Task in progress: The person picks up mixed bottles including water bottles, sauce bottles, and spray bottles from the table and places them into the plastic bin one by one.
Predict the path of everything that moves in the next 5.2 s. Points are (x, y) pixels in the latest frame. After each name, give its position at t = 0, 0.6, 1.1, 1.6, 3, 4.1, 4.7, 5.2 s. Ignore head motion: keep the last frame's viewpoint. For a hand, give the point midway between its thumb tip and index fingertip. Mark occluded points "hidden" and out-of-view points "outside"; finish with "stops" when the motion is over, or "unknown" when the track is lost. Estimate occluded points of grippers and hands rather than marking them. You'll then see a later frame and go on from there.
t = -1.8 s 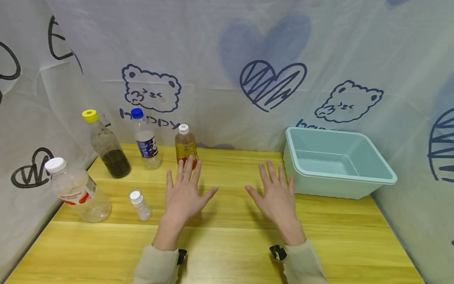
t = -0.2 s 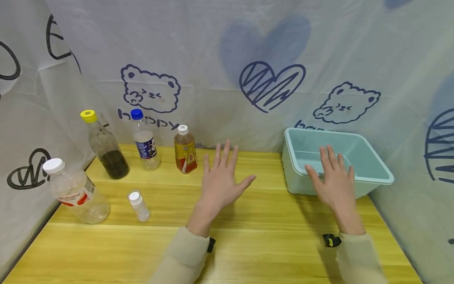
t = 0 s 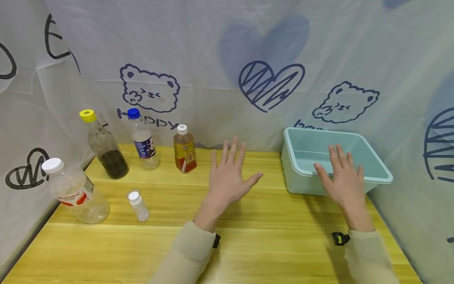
light blue plastic bin: (333, 162) (333, 162) (333, 162) (332, 162) (329, 164) (307, 167) (290, 169) (274, 171)
left hand: (250, 157) (275, 157) (292, 159) (297, 158) (294, 160) (272, 163) (254, 166) (237, 170)
right hand: (318, 153) (352, 158) (365, 161) (364, 161) (362, 165) (342, 169) (324, 170) (308, 173)

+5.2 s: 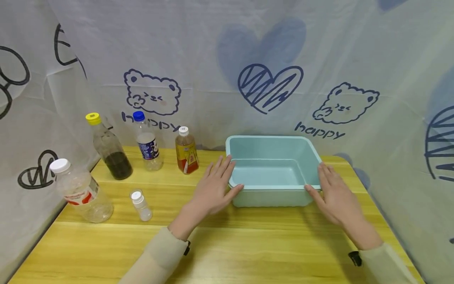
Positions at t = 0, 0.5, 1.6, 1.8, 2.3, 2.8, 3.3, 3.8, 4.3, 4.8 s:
light blue plastic bin: (273, 171) (258, 176) (238, 187) stops
left hand: (237, 171) (219, 177) (194, 187) (194, 187) (194, 188) (191, 184) (159, 170) (143, 176) (146, 189) (144, 192)
right hand: (307, 174) (292, 179) (278, 196) (281, 187) (280, 180) stops

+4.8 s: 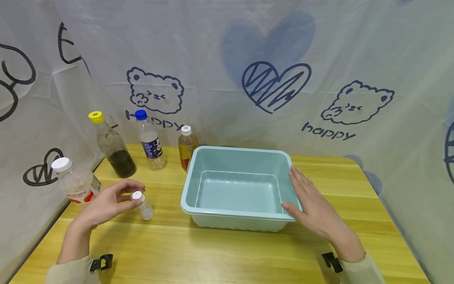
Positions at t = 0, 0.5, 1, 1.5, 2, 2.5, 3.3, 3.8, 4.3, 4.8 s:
small white-capped bottle: (143, 205) (144, 205) (151, 194) (164, 173) (180, 157) (207, 156) (246, 164) (261, 171) (264, 176) (267, 180)
left hand: (146, 191) (147, 191) (153, 180) (163, 162) (178, 146) (207, 146) (248, 155) (265, 165) (267, 169) (268, 172)

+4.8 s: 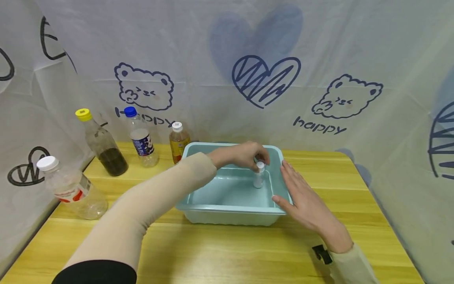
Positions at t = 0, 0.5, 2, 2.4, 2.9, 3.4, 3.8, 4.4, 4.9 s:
left hand: (260, 167) (263, 164) (253, 126) (219, 109) (172, 115) (169, 128) (172, 134) (178, 136) (179, 136)

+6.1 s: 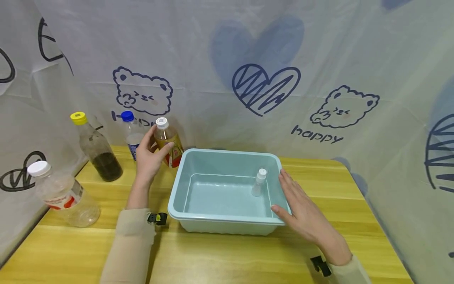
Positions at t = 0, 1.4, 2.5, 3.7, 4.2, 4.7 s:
tea bottle with yellow and red label: (169, 144) (170, 132) (221, 159) (239, 176) (242, 179) (245, 181)
left hand: (166, 134) (164, 121) (217, 151) (235, 167) (239, 170) (241, 171)

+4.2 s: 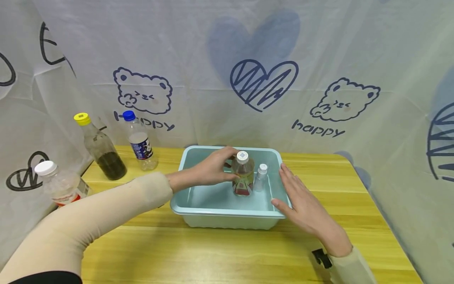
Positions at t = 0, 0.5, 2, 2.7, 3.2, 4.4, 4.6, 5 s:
left hand: (239, 166) (242, 167) (230, 145) (162, 122) (127, 128) (137, 129) stops

